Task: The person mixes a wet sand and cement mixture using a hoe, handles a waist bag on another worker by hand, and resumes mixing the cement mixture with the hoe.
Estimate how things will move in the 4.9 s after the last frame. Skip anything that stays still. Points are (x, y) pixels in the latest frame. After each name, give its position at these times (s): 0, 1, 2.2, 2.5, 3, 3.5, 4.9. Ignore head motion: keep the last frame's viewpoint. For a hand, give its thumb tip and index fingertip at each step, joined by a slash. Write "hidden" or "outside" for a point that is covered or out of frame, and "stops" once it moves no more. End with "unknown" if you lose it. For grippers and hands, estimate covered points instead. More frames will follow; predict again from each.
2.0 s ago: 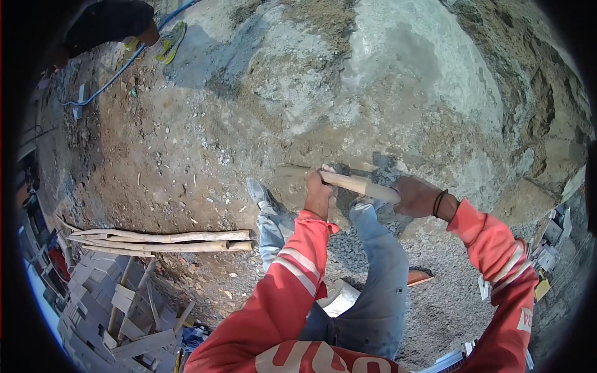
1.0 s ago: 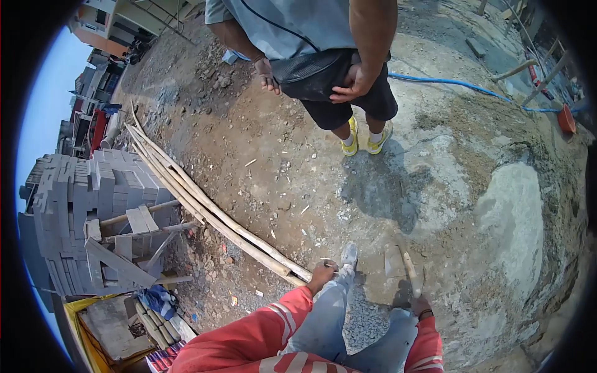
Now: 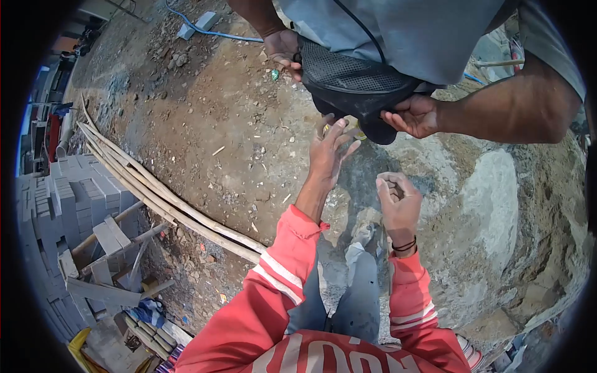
wooden-handled hoe: hidden hidden hidden hidden hidden (401, 247) (350, 221)
left hand: (342, 122)/(334, 117) (345, 89)/(341, 67) (367, 94)/(381, 82) (372, 110)/(382, 83) (372, 108)/(381, 82) (341, 173)/(341, 155) (348, 205)/(348, 208)
right hand: (381, 180)/(382, 178) (382, 107)/(388, 101) (394, 113)/(399, 107) (391, 107)/(397, 101) (391, 109)/(396, 105) (385, 263)/(402, 251) (368, 249)/(368, 243)

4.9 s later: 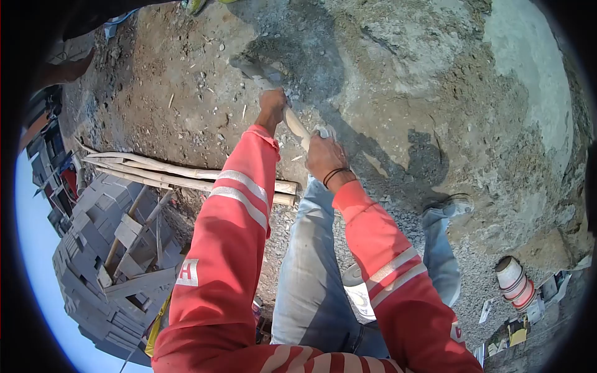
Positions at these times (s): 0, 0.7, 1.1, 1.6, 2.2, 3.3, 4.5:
wooden-handled hoe: (283, 109) (509, 225) (473, 240) (296, 124) (495, 200) (422, 248) (546, 227)
left hand: (285, 87)/(286, 91) (505, 200)/(505, 205) (487, 232)/(483, 238) (310, 121)/(309, 130) (494, 186)/(493, 186) (376, 224)/(380, 229) (559, 211)/(556, 218)
right hand: (318, 148)/(320, 137) (544, 280)/(548, 269) (497, 304)/(501, 298) (310, 173)/(311, 175) (515, 260)/(514, 259) (487, 242)/(484, 248) (531, 275)/(530, 276)

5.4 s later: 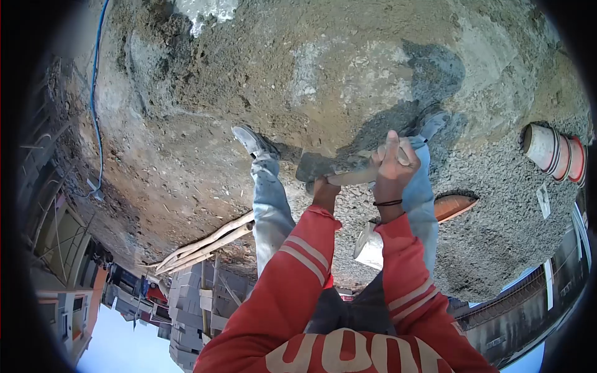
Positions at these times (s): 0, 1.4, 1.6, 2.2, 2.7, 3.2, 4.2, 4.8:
wooden-handled hoe: (343, 178) (411, 147) (484, 149) (404, 201) (322, 133) (423, 100) (122, 141) (121, 111)
left hand: (322, 173)/(326, 171) (379, 146)/(379, 143) (432, 128)/(433, 124) (374, 187)/(377, 182) (302, 129)/(306, 124) (403, 75)/(414, 84) (139, 122)/(143, 123) (121, 91)/(122, 93)
right hand: (394, 132)/(394, 147) (494, 92)/(491, 112) unknown

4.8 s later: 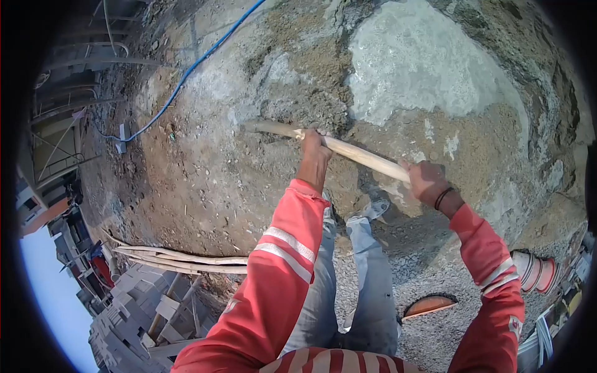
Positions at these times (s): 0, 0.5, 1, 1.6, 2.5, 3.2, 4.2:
wooden-handled hoe: (328, 144) (321, 180) (218, 94) (245, 98) (352, 84) (268, 56) (350, 62)
left hand: (316, 121)/(316, 123) (325, 163)/(325, 169) (228, 93)/(227, 96) (258, 118)/(252, 115) (349, 61)/(350, 64) (279, 70)/(275, 72) (342, 40)/(342, 43)
right hand: (411, 183)/(405, 162) (405, 233)/(407, 215) (231, 159)/(241, 144) (232, 145)/(241, 145) (394, 167)/(405, 150) (254, 97)/(264, 95) (400, 128)/(406, 121)

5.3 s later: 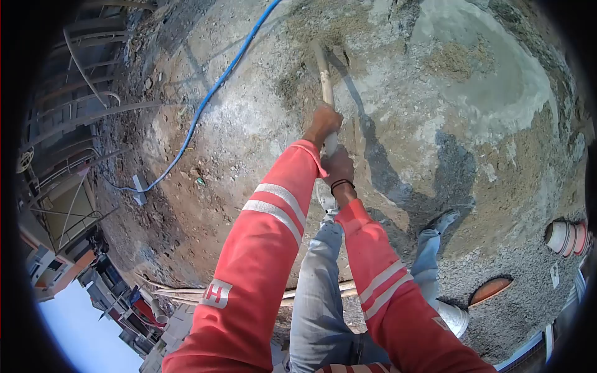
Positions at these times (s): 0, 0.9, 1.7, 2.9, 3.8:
wooden-handled hoe: (327, 93) (466, 183) (371, 213) (297, 103) (352, 193)
left hand: (340, 113)/(330, 110) (464, 155)/(464, 160) (388, 215)/(387, 216) (309, 103)/(304, 105) (352, 177)/(353, 179)
right hand: (326, 156)/(335, 151) (492, 262)/(500, 247) (396, 253)/(401, 245) (330, 190)/(338, 174) (368, 234)/(375, 230)

